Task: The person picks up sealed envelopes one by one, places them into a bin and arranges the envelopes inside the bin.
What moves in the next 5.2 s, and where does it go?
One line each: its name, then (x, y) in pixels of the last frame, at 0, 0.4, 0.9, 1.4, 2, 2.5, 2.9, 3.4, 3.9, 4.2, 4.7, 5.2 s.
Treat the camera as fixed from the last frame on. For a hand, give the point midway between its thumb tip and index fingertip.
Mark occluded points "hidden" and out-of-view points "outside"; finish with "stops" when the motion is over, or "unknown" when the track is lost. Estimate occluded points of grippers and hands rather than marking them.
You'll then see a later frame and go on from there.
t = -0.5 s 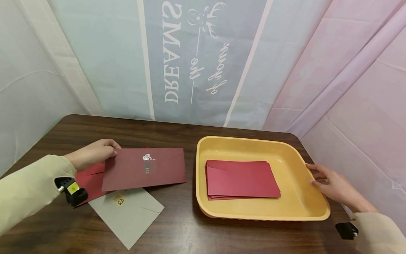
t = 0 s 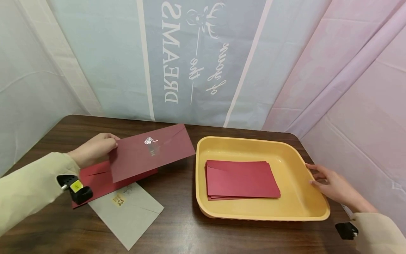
maroon envelope with silver emblem: (152, 152) (165, 150) (187, 154) (207, 162) (235, 169) (242, 175) (242, 178) stops
left hand: (118, 145) (131, 143) (156, 142) (180, 147) (210, 153) (222, 160) (220, 165) (218, 164) (220, 163) (221, 165) (218, 159) (212, 151)

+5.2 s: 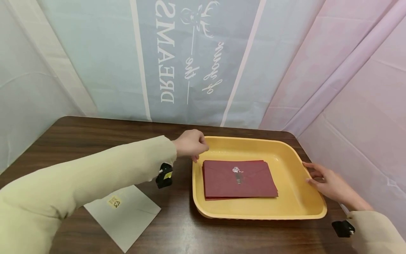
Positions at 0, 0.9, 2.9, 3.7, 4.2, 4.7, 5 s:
plain red envelope: (141, 151) (141, 151) hidden (116, 172) (119, 167) (121, 161) (123, 157)
left hand: (208, 151) (154, 157) unknown

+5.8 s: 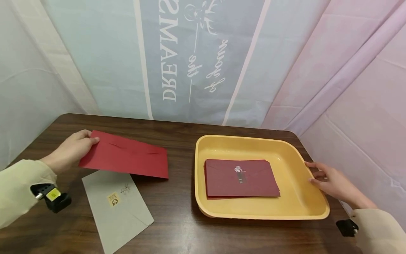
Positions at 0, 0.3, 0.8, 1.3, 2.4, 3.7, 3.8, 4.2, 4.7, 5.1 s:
plain red envelope: (126, 155) (131, 149) (139, 140) (152, 134) (198, 150) (241, 171) (243, 173) (243, 174) stops
left hand: (97, 140) (99, 136) (106, 128) (119, 125) (170, 139) (222, 154) (222, 157) (219, 164) (217, 160) (218, 168)

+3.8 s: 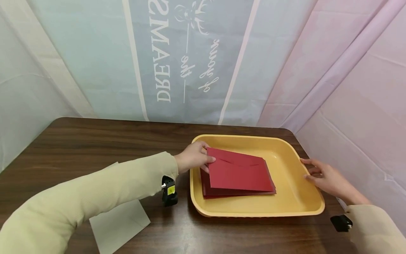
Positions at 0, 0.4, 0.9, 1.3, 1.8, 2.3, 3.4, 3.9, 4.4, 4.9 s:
gray envelope with gold emblem: (117, 217) (117, 217) (117, 217) (117, 217) (117, 217) (117, 217) (117, 217) (117, 217) (103, 212) (106, 211)
left hand: (216, 156) (214, 163) (212, 160) (213, 168) (214, 166) (207, 157) (140, 174) (116, 183) (102, 186) (103, 187)

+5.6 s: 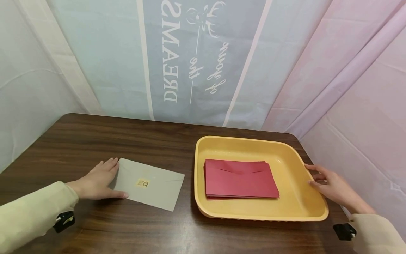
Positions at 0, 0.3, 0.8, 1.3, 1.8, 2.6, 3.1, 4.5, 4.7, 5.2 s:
gray envelope with gold emblem: (147, 183) (149, 178) (149, 178) (149, 178) (148, 177) (149, 173) (151, 164) (173, 140) (183, 145) (209, 158)
left hand: (124, 181) (127, 180) (125, 173) (123, 173) (123, 173) (119, 162) (121, 146) (139, 129) (151, 132) (180, 142)

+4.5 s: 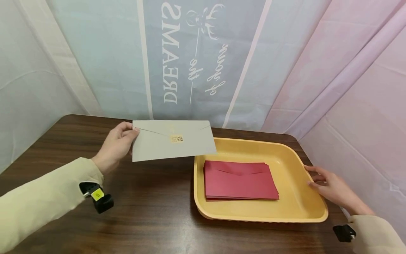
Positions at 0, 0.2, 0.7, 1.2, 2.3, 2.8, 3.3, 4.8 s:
gray envelope with gold emblem: (173, 140) (183, 144) (208, 158) (229, 168) (240, 174) (241, 177) (241, 179) (240, 182)
left hand: (139, 130) (151, 133) (180, 142) (204, 149) (213, 164) (211, 160) (215, 170) (191, 154)

